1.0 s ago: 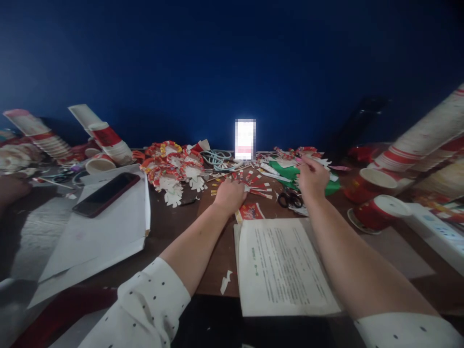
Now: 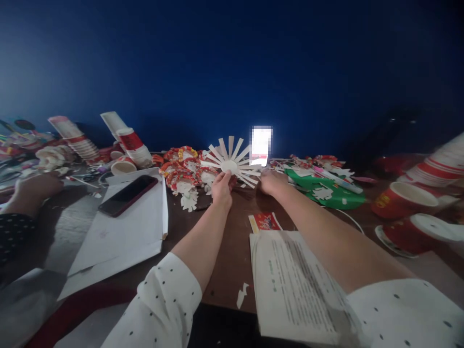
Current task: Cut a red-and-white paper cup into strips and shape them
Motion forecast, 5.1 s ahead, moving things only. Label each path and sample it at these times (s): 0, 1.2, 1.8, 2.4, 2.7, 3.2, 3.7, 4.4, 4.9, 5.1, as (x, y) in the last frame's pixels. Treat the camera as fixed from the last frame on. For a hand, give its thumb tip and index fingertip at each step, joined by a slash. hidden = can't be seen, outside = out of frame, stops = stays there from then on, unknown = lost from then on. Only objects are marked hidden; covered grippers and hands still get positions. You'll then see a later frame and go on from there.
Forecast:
red-and-white paper cup cut into radial strips: (231, 166) (273, 171) (271, 182) (269, 183) (270, 184) (274, 182) (276, 181) (274, 182) (284, 171) (282, 176)
thin wooden stick: hidden (279, 183) (273, 198) (277, 197) (277, 200) (271, 205) (272, 203) (271, 198) stops
left hand: (230, 172)/(229, 171) (254, 181)/(253, 181) (261, 191)/(260, 186) (260, 188)/(260, 186) (257, 188)/(258, 187) (259, 187)/(261, 186) stops
right hand: (260, 186)/(261, 176) (277, 183)/(272, 178) (267, 193)/(262, 190) (269, 190)/(265, 180) (269, 192)/(264, 181) (267, 196)/(261, 183) stops

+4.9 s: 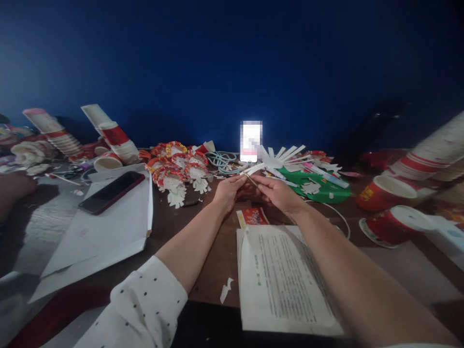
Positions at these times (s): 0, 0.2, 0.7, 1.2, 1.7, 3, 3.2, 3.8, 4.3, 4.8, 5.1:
red-and-white paper cup cut into radial strips: (271, 164) (269, 170) (266, 174) (262, 177) (263, 177) (259, 176) stops
thin wooden stick: (259, 189) (258, 190) (258, 192) (261, 208) stops
left hand: (248, 177)/(248, 177) (248, 177)/(248, 178) (248, 179)/(248, 179) (249, 182)/(247, 182) (249, 184)/(248, 184) (249, 184)/(249, 184) (249, 183)/(250, 184) (249, 184)/(248, 185) stops
right hand: (256, 186)/(247, 176) (254, 187)/(247, 177) (256, 188)/(248, 178) (253, 190)/(249, 181) (254, 188)/(250, 183) (255, 188)/(249, 185) (255, 188)/(250, 183) (254, 191)/(249, 185) stops

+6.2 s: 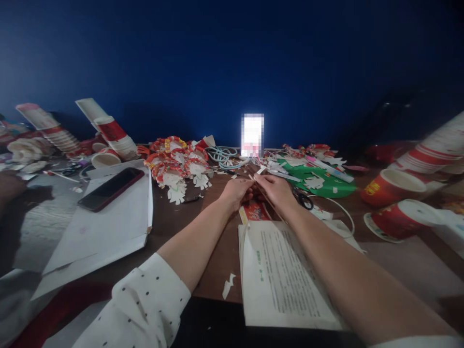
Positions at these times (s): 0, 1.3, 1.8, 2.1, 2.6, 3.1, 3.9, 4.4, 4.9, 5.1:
right hand: (254, 176)/(252, 180) (253, 176)/(251, 183) (253, 177)/(250, 185) (255, 180)/(250, 184) (251, 186)/(247, 179) (252, 185)/(248, 178) (252, 186)/(249, 178) (250, 187)/(248, 178) (253, 186)/(250, 179) (254, 187)/(250, 178)

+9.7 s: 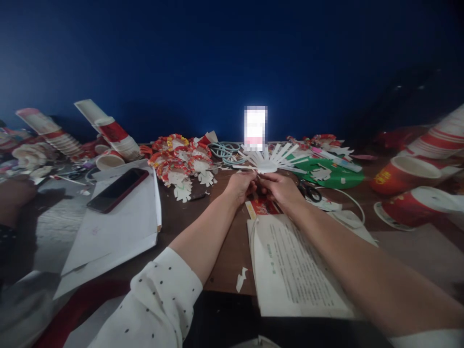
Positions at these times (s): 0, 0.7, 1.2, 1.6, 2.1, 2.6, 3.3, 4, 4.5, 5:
red-and-white paper cup cut into radial strips: (267, 165) (268, 166) (268, 166) (267, 167) (266, 168) (271, 165) (279, 172) (282, 169) (280, 169) (281, 165)
thin wooden stick: (275, 201) (276, 201) (278, 203) (277, 203) (276, 202) (274, 175) (292, 183) (290, 182) (290, 170) (275, 178)
left hand: (258, 172)/(256, 174) (265, 171)/(258, 176) (264, 171)/(259, 177) (262, 171)/(257, 176) (261, 171)/(256, 176) (264, 165)/(257, 173) (249, 158)/(251, 173) (259, 170)/(258, 181) (260, 168)/(260, 180) (263, 174)/(262, 181)
right hand: (256, 180)/(256, 177) (258, 182)/(258, 178) (258, 182)/(258, 179) (257, 182)/(257, 181) (256, 183)/(255, 182) (271, 176)/(266, 173) (299, 187)/(293, 190) (302, 187)/(294, 188) (280, 163)/(277, 161) (268, 175)/(268, 178)

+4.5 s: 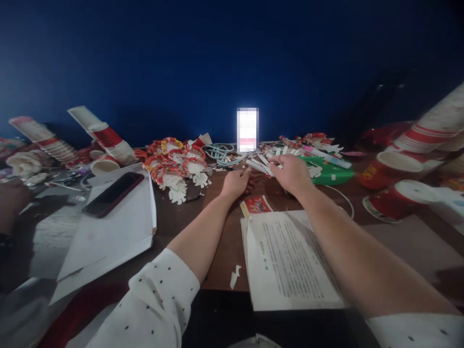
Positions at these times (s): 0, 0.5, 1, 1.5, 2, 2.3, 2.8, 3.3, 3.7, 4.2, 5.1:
thin wooden stick: (281, 169) (267, 178) (277, 196) (268, 198) stops
left hand: (253, 168)/(254, 179) (256, 173)/(255, 180) (245, 170)/(246, 173) (247, 170)/(247, 172) (246, 171)/(248, 172) (246, 171)/(248, 172) (247, 171)/(248, 172) (248, 171)/(248, 172) (248, 170)/(249, 169) (248, 171)/(247, 171) (247, 171)/(245, 172)
right hand: (271, 162)/(269, 160) (261, 175)/(262, 177) (259, 171)/(253, 174) (253, 181)/(247, 172) stops

